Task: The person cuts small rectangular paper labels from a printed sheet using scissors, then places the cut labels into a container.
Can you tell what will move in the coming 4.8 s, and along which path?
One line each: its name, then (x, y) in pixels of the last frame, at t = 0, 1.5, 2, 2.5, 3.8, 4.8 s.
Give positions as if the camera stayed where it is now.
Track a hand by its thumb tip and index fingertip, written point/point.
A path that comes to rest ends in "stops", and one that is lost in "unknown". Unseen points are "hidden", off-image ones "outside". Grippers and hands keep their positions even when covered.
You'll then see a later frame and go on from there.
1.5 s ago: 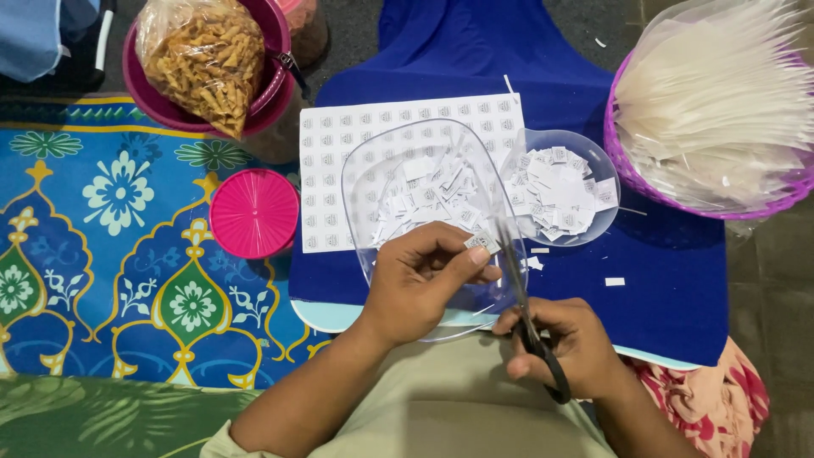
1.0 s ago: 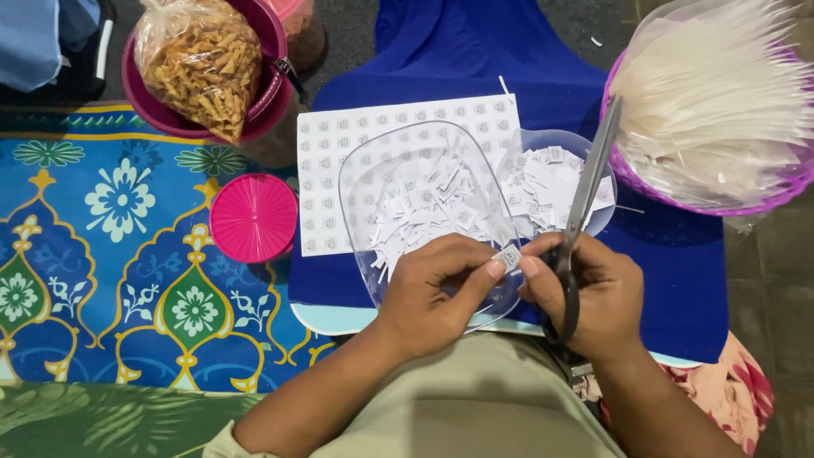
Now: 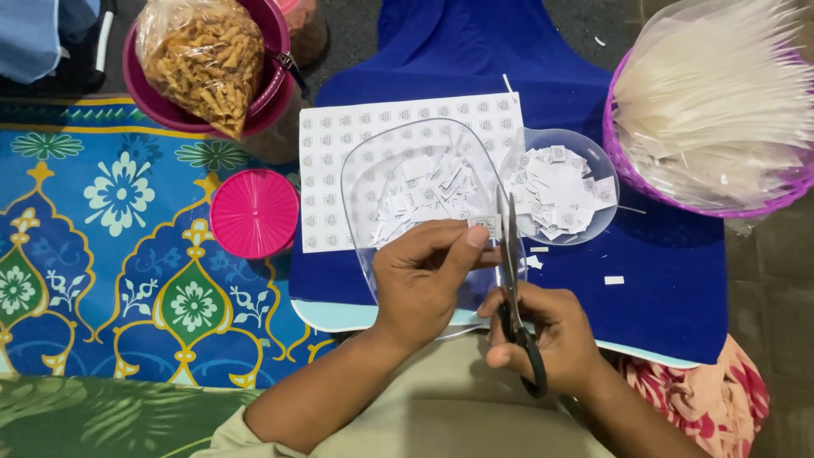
black-handled scissors: (514, 299) (503, 296) (618, 286) (605, 283) (575, 278) (532, 296)
left hand: (480, 242)/(481, 244) (474, 232)/(476, 232) (569, 193)/(552, 193) (426, 233)/(421, 220) (421, 182)/(421, 175) (489, 220)/(495, 192)
right hand: (486, 359)/(486, 319) (474, 354)/(479, 321) (571, 311)/(570, 290) (557, 300)/(564, 283) (540, 292)/(541, 285) (507, 342)/(506, 308)

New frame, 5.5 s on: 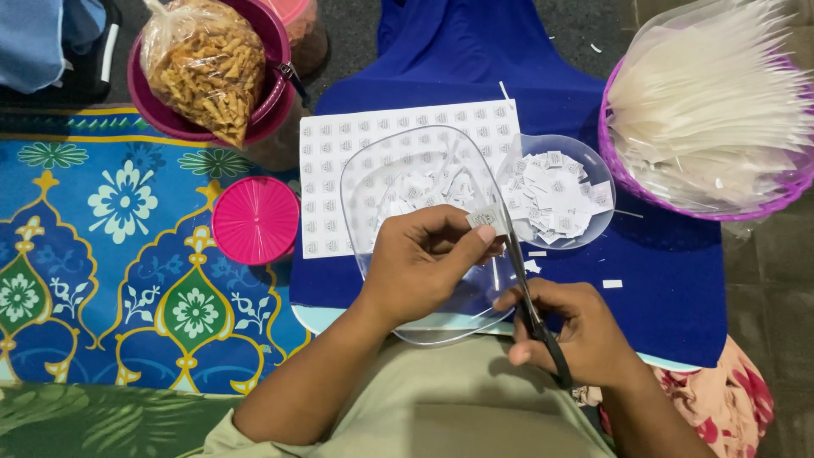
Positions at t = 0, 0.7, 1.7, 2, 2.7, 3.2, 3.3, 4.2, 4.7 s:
black-handled scissors: (528, 299) (524, 301) (520, 302) (518, 302) (530, 283) (556, 260) (557, 259) (513, 294) (520, 305)
small printed paper label: (487, 220) (486, 231) (480, 231) (480, 235) (491, 243) (516, 284) (516, 283) (474, 229) (473, 235)
left hand: (487, 238)/(480, 249) (488, 245)/(484, 256) (481, 248)/(470, 262) (481, 252)/(475, 264) (484, 259)/(482, 261) (498, 300)/(514, 274) (497, 300)/(513, 275) (470, 246)/(463, 245) (471, 254)/(467, 251)
right hand: (506, 359)/(500, 313) (506, 362)/(501, 325) (506, 367)/(500, 327) (502, 366)/(503, 331) (504, 331)/(506, 310) (520, 295)/(518, 282) (518, 293)/(517, 282) (496, 363)/(492, 322) (510, 376)/(503, 337)

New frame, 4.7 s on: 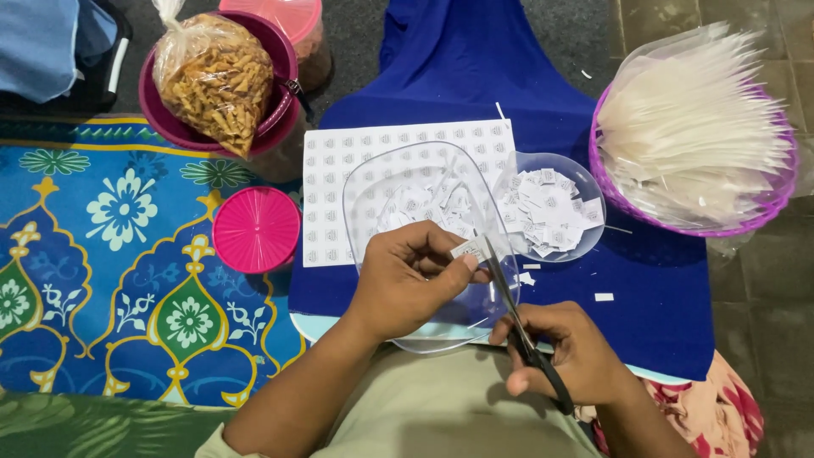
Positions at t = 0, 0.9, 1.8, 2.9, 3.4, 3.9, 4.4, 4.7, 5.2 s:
black-handled scissors: (515, 318) (513, 315) (548, 267) (638, 269) (653, 285) (647, 289) (639, 288) (636, 297) (549, 311)
small printed paper label: (471, 249) (469, 250) (509, 274) hidden hidden hidden hidden hidden hidden
left hand: (469, 267)/(464, 265) (468, 264)/(467, 263) (507, 285)/(536, 274) (422, 236)/(424, 218) (590, 242)/(615, 247) (597, 237)/(594, 237) (587, 264)/(587, 259) (563, 274)/(571, 267) (447, 229)/(444, 207)
right hand: (505, 388)/(498, 350) (499, 377)/(501, 350) (519, 296)/(510, 281) (607, 268)/(610, 266) (616, 284)/(619, 283) (611, 290)/(614, 287) (601, 295)/(605, 289) (600, 299)/(603, 295) (517, 353)/(525, 330)

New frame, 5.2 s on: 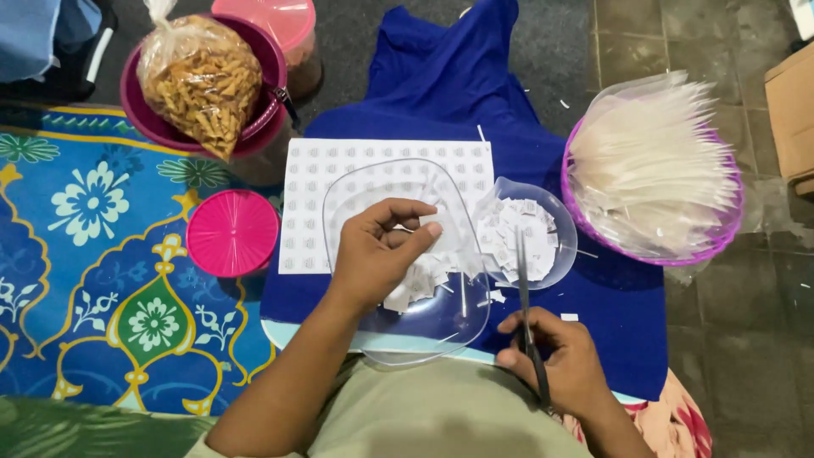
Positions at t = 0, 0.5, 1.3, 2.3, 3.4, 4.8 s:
black-handled scissors: (525, 318) (494, 327) (490, 329) (485, 325) stops
small printed paper label: (440, 232) (456, 251) (451, 256) (440, 251) stops
left hand: (434, 235)/(432, 214) (446, 253)/(442, 233) (448, 257)/(433, 235) (442, 254)/(436, 223) (436, 255)/(431, 235) (435, 257)/(429, 240)
right hand: (495, 358)/(502, 337) (473, 383)/(478, 353) (470, 381)/(477, 359) (467, 375)/(470, 356) stops

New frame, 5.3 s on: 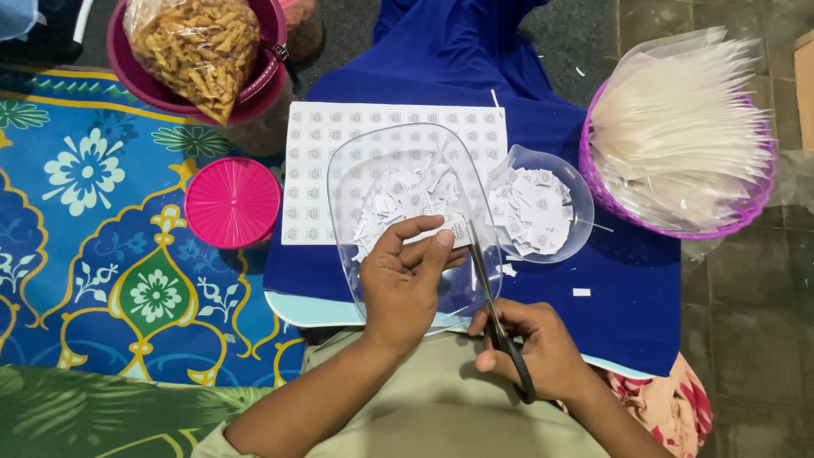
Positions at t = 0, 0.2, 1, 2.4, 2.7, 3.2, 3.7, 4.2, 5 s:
black-handled scissors: (492, 310) (492, 311) (492, 308) (504, 297) (504, 302) (500, 308) (496, 308) (497, 311) (540, 263)
small printed paper label: (455, 232) (458, 232) (459, 234) (477, 235) (466, 226) (465, 237) (463, 238) (462, 238) (496, 271)
left hand: (448, 244)/(439, 224) (450, 246)/(442, 226) (453, 247)/(445, 229) (472, 253)/(471, 230) (458, 244)/(458, 240) (460, 249)/(458, 251) (459, 251)/(454, 252) (457, 250)/(454, 252) (498, 283)/(493, 279)
right hand: (471, 365)/(476, 340) (470, 365)/(476, 340) (468, 360)/(480, 341) (477, 344)/(486, 322) (480, 357)/(484, 324) (478, 365)/(483, 336) (475, 364)/(482, 338) (479, 370)/(479, 338) (504, 284)/(507, 283)

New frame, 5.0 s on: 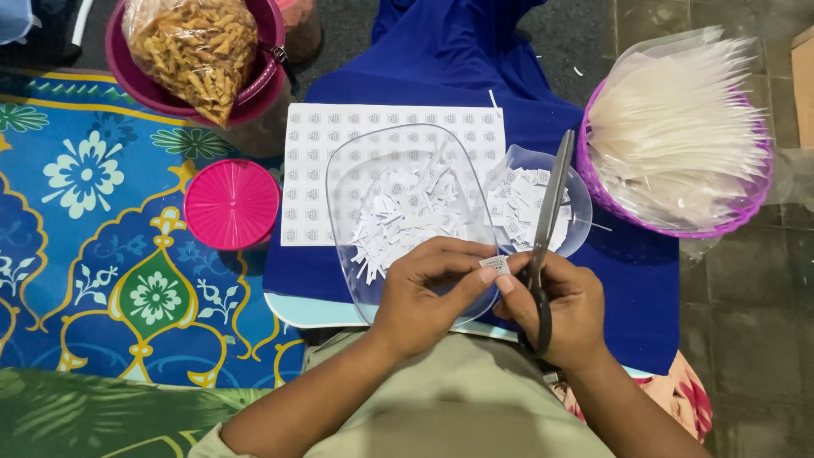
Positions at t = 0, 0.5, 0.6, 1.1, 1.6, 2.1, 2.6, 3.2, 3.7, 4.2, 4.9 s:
black-handled scissors: (538, 258) (531, 265) (529, 270) (500, 301) (498, 301) (497, 301) (497, 301) (495, 301) (506, 300) (579, 296) (552, 294)
small printed paper label: (495, 266) (490, 281) (480, 261) (458, 225) (460, 228) (459, 228) (459, 229) (457, 230) (467, 232) hidden hidden
left hand: (497, 277)/(492, 274) (478, 295)/(477, 290) (471, 276)/(471, 273) (458, 241)/(451, 250) (460, 246)/(453, 255) (459, 246)/(453, 255) (460, 248)/(453, 256) (456, 247)/(449, 259) (466, 249)/(457, 251) (517, 206)/(523, 194) (402, 217)/(389, 210)
right hand: (502, 279)/(505, 278) (500, 290)/(505, 286) (499, 305)/(505, 289) (485, 363)/(486, 330) (481, 359)/(488, 336) (480, 362)/(488, 336) (480, 362)/(489, 337) (480, 365)/(485, 336) (482, 351)/(488, 329) (539, 316)/(541, 306) (519, 312)/(524, 301)

